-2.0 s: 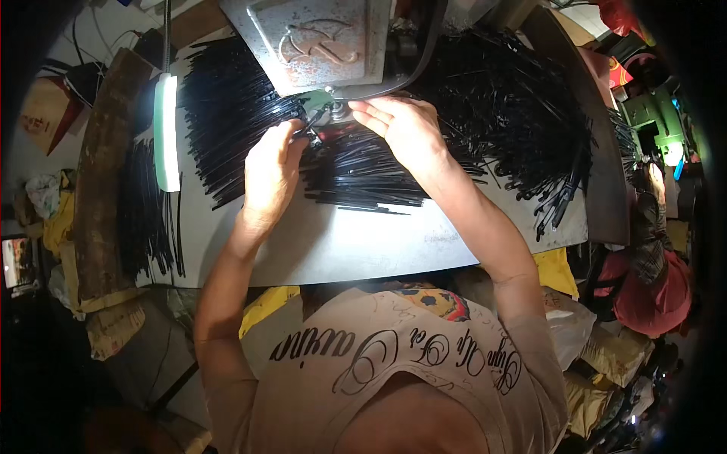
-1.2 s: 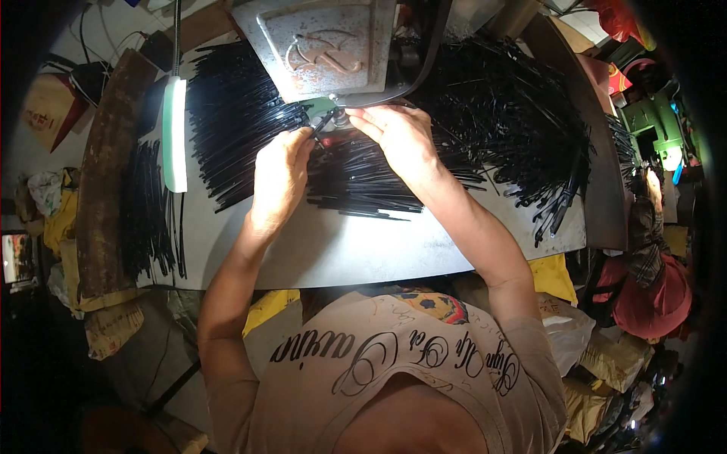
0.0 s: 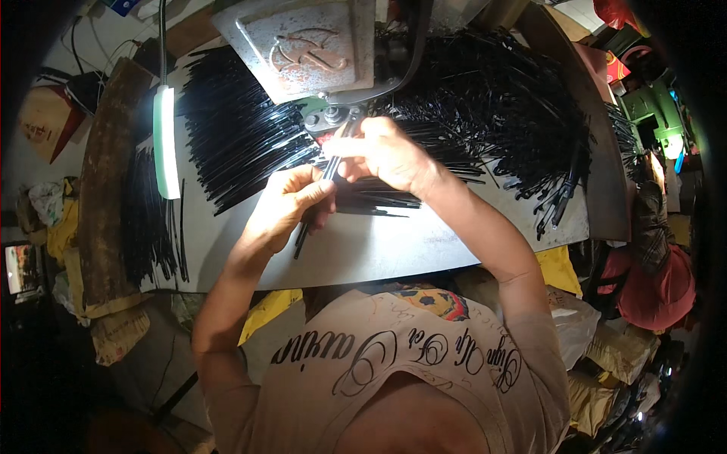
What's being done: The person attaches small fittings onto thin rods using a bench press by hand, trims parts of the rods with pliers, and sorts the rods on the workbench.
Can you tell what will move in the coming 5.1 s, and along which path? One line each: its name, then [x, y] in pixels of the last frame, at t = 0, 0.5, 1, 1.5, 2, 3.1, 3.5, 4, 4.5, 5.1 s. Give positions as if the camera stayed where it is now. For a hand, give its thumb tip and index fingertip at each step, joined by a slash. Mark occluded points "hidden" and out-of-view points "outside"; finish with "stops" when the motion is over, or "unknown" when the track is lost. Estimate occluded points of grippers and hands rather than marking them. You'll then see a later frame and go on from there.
black hinged umbrella rib assembly: [327, 177] [321, 120] [324, 108] [323, 107] [322, 107] [328, 110] [330, 140] [305, 180] [308, 185] [311, 182]
left hand: [330, 181]/[329, 190] [311, 124]/[328, 134] [301, 106]/[316, 115] [301, 105]/[314, 113] [302, 105]/[316, 114] [293, 114]/[303, 120] [300, 123]/[304, 127] [313, 148]/[312, 144] [318, 156]/[319, 131] [322, 154]/[324, 127]
right hand: [332, 147]/[330, 148] [382, 95]/[370, 96] [384, 97]/[370, 98] [381, 93]/[365, 97] [382, 95]/[366, 97] [370, 99]/[362, 106] [513, 122]/[514, 110] [383, 128]/[377, 117] [346, 117]/[346, 127] [339, 110]/[343, 122]

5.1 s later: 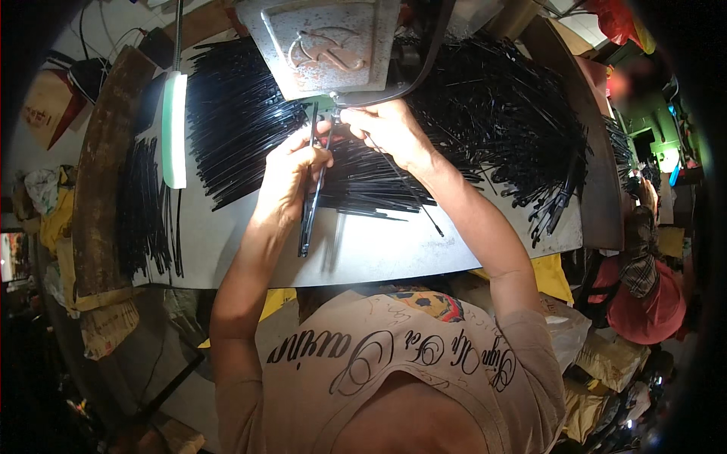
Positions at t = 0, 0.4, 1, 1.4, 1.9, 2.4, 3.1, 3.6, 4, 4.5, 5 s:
black hinged umbrella rib assembly: [312, 182] [310, 186] [320, 176] [322, 176] [323, 178] [322, 178] [260, 159] hidden hidden hidden hidden
thin black wire rod with end fitting: [395, 170] [383, 187] [359, 186] [353, 186] [352, 186] [348, 186] [269, 166] hidden hidden hidden hidden
left hand: [325, 155]/[328, 128] [322, 152]/[321, 157] [331, 142]/[329, 151] [331, 140]/[331, 144] [334, 138]/[322, 142] [335, 136]/[319, 137] [263, 153]/[253, 151] [338, 226]/[323, 166] [354, 197]/[346, 149] [356, 194]/[353, 150] [359, 185]/[354, 147]
right hand: [345, 112]/[348, 124] [349, 130]/[349, 139] [340, 121]/[343, 137] [340, 119]/[341, 136] [340, 121]/[342, 138] [338, 122]/[340, 136] [452, 125]/[447, 128] [452, 209]/[467, 171] [407, 183]/[414, 161] [430, 293]/[434, 287] [412, 241]/[415, 231]

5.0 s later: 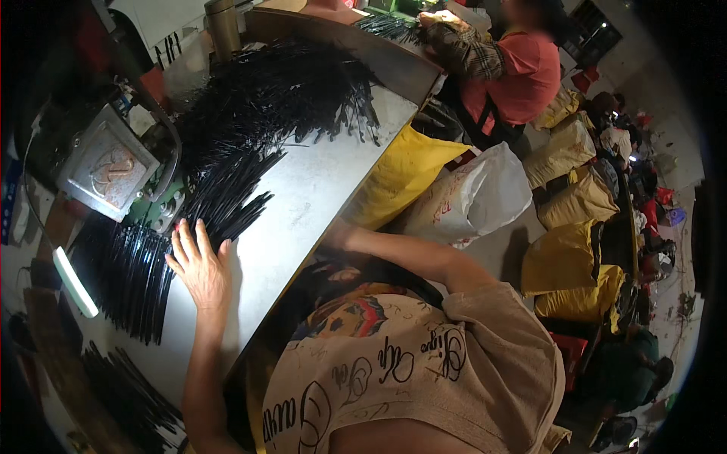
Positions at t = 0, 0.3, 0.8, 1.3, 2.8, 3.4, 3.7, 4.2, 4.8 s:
left hand: [223, 243]/[196, 223] [219, 241]/[193, 223] [216, 240]/[190, 222] [217, 247]/[189, 228] [219, 259]/[191, 239] [223, 256]/[192, 241] [221, 256]/[193, 237] [224, 250]/[199, 228] [223, 252]/[196, 230]
right hand: [315, 245]/[311, 238] [349, 272]/[348, 269] [375, 176]/[375, 170] [356, 130]/[337, 98] [336, 92]/[332, 74] [344, 94]/[341, 80] stops

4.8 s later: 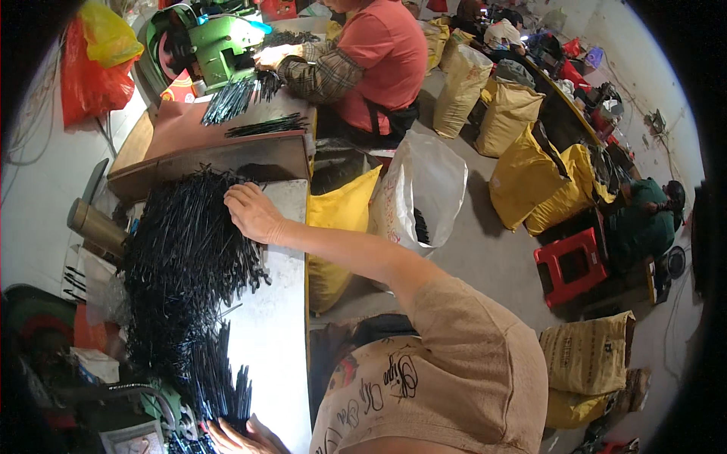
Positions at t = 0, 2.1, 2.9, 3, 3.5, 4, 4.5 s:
right hand: [233, 214]/[227, 200] [304, 137]/[324, 105] [272, 266]/[264, 252] [272, 266]/[264, 252] [259, 296]/[247, 274] [318, 428]/[311, 446] [330, 350]/[332, 378]

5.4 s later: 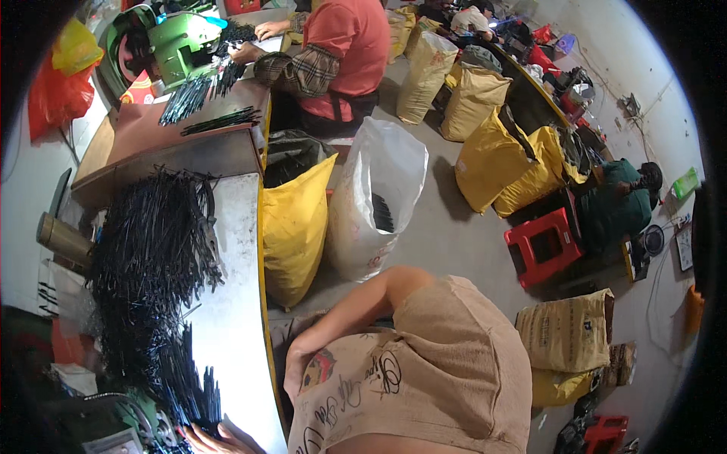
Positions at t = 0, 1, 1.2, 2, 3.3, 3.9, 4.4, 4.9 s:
left hand: [216, 424]/[193, 429] [217, 423]/[191, 425] [218, 424]/[192, 426] [227, 419]/[201, 422] [367, 433]/[360, 421] [317, 415]/[306, 401] [325, 425]/[299, 422] [343, 428]/[335, 425]
right hand: [303, 399]/[307, 412] [309, 377]/[303, 370] [307, 376]/[298, 365] [317, 330]/[309, 328] [302, 374]/[297, 371] [292, 337]/[293, 338] [328, 364]/[303, 373] [294, 314]/[287, 317]

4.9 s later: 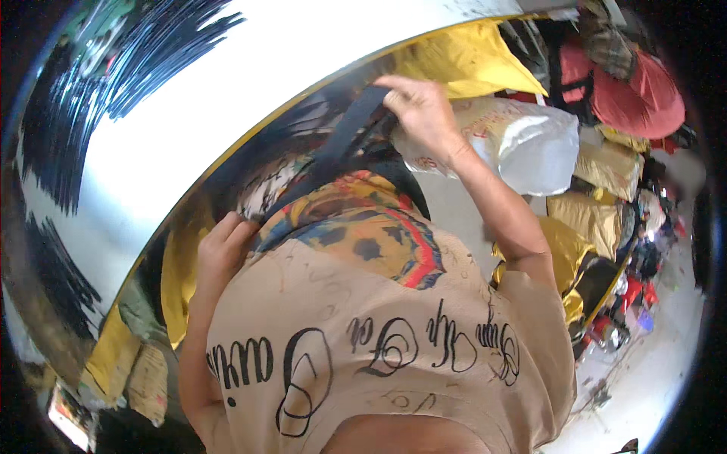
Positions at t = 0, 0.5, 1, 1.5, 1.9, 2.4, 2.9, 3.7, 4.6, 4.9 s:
black channel rod: hidden hidden hidden hidden hidden [119, 77] [104, 82] [96, 88] [95, 80] [97, 80]
slim black metal rod: hidden hidden hidden hidden hidden hidden outside [129, 30] stops
left hand: [256, 238]/[255, 228] [249, 246]/[255, 223] [243, 238]/[241, 218] [164, 130]/[159, 122] [130, 84]/[121, 79] [139, 83]/[131, 79] [109, 89]/[102, 91] [101, 86]/[96, 75] [104, 65]/[99, 62] [107, 66]/[103, 63]
right hand: [383, 99]/[370, 92] [420, 81]/[411, 87] [459, 137]/[462, 136] outside outside outside outside [121, 36]/[125, 40] [119, 35]/[122, 36] [118, 34]/[120, 37]

